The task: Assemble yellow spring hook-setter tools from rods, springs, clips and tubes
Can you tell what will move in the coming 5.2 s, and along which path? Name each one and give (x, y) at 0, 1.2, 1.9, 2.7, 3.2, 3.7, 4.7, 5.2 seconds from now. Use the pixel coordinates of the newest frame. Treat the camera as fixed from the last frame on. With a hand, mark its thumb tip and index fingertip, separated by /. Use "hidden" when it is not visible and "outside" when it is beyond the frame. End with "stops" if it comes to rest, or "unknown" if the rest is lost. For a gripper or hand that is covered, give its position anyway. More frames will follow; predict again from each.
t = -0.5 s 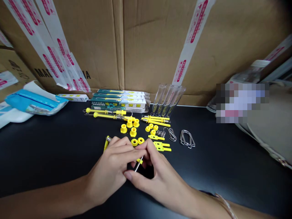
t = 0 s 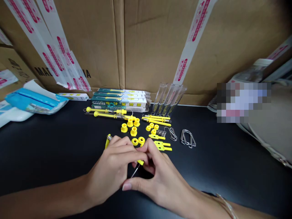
yellow rod with metal spring: (108, 143) hidden hidden hidden hidden hidden (115, 147) hidden
metal wire hook: (136, 171) (145, 158) (170, 162) (181, 123) (180, 122) (173, 128) (171, 131) (169, 131)
flat yellow link piece: (140, 162) (134, 151) (136, 153) (140, 155) (139, 154) (140, 155) (130, 143) (133, 149)
yellow ring collar: hidden hidden hidden hidden hidden hidden (120, 144) (122, 151)
left hand: (135, 151)/(148, 164) (135, 151)/(139, 153) (134, 155)/(141, 158) (138, 154)/(144, 157) (138, 153)/(144, 154) (138, 154)/(144, 156) (133, 143)/(135, 142) (137, 151)/(143, 150)
right hand: (121, 186)/(141, 161) (149, 167)/(148, 171) (157, 155)/(153, 157) (173, 122)/(173, 126) (185, 118)/(173, 119) (173, 125)/(173, 125) (171, 124)/(174, 130) (171, 126)/(176, 133)

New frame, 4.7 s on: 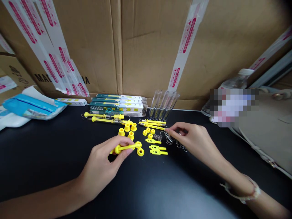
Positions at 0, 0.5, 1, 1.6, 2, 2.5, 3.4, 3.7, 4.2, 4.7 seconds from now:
yellow rod with metal spring: (112, 151) hidden hidden (123, 178) (118, 169) (112, 159) (140, 148) (142, 162) (137, 168) (141, 161)
flat yellow link piece: (127, 147) (130, 153) (138, 171) (139, 169) (139, 153) (130, 131) (115, 149) (117, 152) (134, 143) (120, 137)
yellow ring collar: (118, 149) (119, 156) (125, 166) (140, 167) (155, 150) (143, 158) (131, 153) stops
left hand: (130, 148)/(132, 147) (134, 155)/(139, 154) (136, 169)/(140, 146) (136, 168)/(141, 154) (133, 155)/(132, 156) (122, 136)/(123, 136) (132, 146)/(130, 146) (135, 155)/(132, 154) (133, 154)/(126, 154) (138, 154)/(131, 131)
right hand: (167, 129)/(170, 135) (167, 131)/(172, 137) (147, 163)/(150, 155) (141, 171)/(135, 165) (150, 153)/(147, 150) (142, 162)/(141, 157) (143, 164)/(137, 152) (145, 168)/(147, 175) (141, 179)/(140, 182) (145, 168)/(141, 173)

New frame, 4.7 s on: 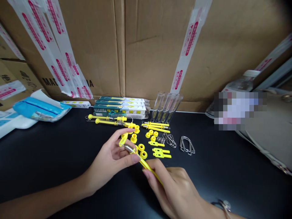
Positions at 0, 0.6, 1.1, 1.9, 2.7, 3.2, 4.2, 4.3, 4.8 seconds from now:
yellow rod with metal spring: (144, 164) (115, 172) (126, 171) (127, 171) (126, 173) hidden hidden hidden hidden
flat yellow link piece: (124, 139) (139, 147) (142, 165) (147, 166) (146, 162) (151, 168) (150, 170) (151, 173) (150, 174)
left hand: (141, 157)/(135, 134) (135, 153)/(142, 148) (142, 166)/(139, 164) (139, 167)/(143, 173) (140, 168)/(138, 175) (139, 170)/(139, 178) (145, 177)/(141, 186) (146, 178)/(141, 190) (143, 181)/(136, 196)
right hand: (148, 172)/(145, 176) (149, 165)/(145, 145) (143, 172)/(141, 171) (144, 164)/(147, 170) (151, 166)/(149, 170) (146, 167)/(150, 185) (153, 173)/(165, 181) (152, 173)/(165, 182) (151, 170)/(157, 184)

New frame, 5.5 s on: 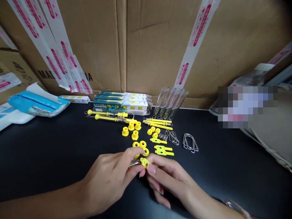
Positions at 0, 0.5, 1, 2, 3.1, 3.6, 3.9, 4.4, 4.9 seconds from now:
yellow rod with metal spring: hidden (98, 159) (105, 146) (132, 168) (147, 192) (150, 195) (148, 200) (142, 197) (127, 161)
left hand: (142, 164)/(143, 157) (141, 167)/(140, 167) (137, 167)/(136, 173) (140, 167)/(143, 164) (152, 167)/(137, 161) (152, 171)/(136, 164) (153, 174)/(136, 169) (152, 176)/(142, 161) (140, 155)/(143, 151)
right hand: (146, 164)/(143, 181) (146, 171)/(139, 179) (143, 173)/(140, 180) (154, 166)/(144, 160) (150, 167)/(140, 159) (149, 165)/(146, 167) (149, 171)/(150, 180) (148, 169)/(149, 177) (147, 162)/(143, 158)

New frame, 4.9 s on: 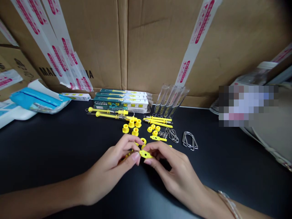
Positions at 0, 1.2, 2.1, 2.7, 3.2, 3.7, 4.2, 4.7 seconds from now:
yellow rod with metal spring: (128, 156) (108, 141) (103, 135) (113, 143) (115, 143) (131, 154) (149, 146) (160, 123)
flat yellow link piece: (146, 155) (149, 173) (171, 131) (170, 127) (160, 141) stops
left hand: (140, 151)/(143, 148) (128, 144)/(127, 158) (129, 142)/(128, 149) (136, 149)/(131, 150) (131, 150)/(134, 151) (133, 171)/(147, 175) (129, 148)/(133, 154) (123, 132)/(126, 133)
right hand: (147, 158)/(143, 154) (151, 167)/(149, 184) (171, 131)/(169, 131) (173, 129)/(172, 129) (166, 142)/(159, 134) (156, 164)/(147, 154) (161, 148)/(158, 144) (170, 123)/(168, 123)

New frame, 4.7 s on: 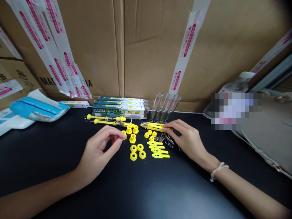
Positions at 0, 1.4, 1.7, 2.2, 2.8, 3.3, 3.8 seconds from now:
assembled clear and yellow spring tool: (112, 123) (112, 123) (110, 123) (122, 137) (136, 163) (126, 183) (128, 190)
left hand: (120, 139)/(123, 140) (112, 126)/(113, 121) (111, 124)/(112, 121) (116, 133)/(121, 133) (127, 168)/(133, 158) (135, 140)/(140, 127) (134, 140)/(142, 130)
right hand: (165, 129)/(164, 128) (169, 129)/(166, 127) (168, 129)/(166, 127) (154, 165)/(154, 160) (155, 179)/(149, 157) (150, 203)/(142, 175) (151, 213)/(140, 181)

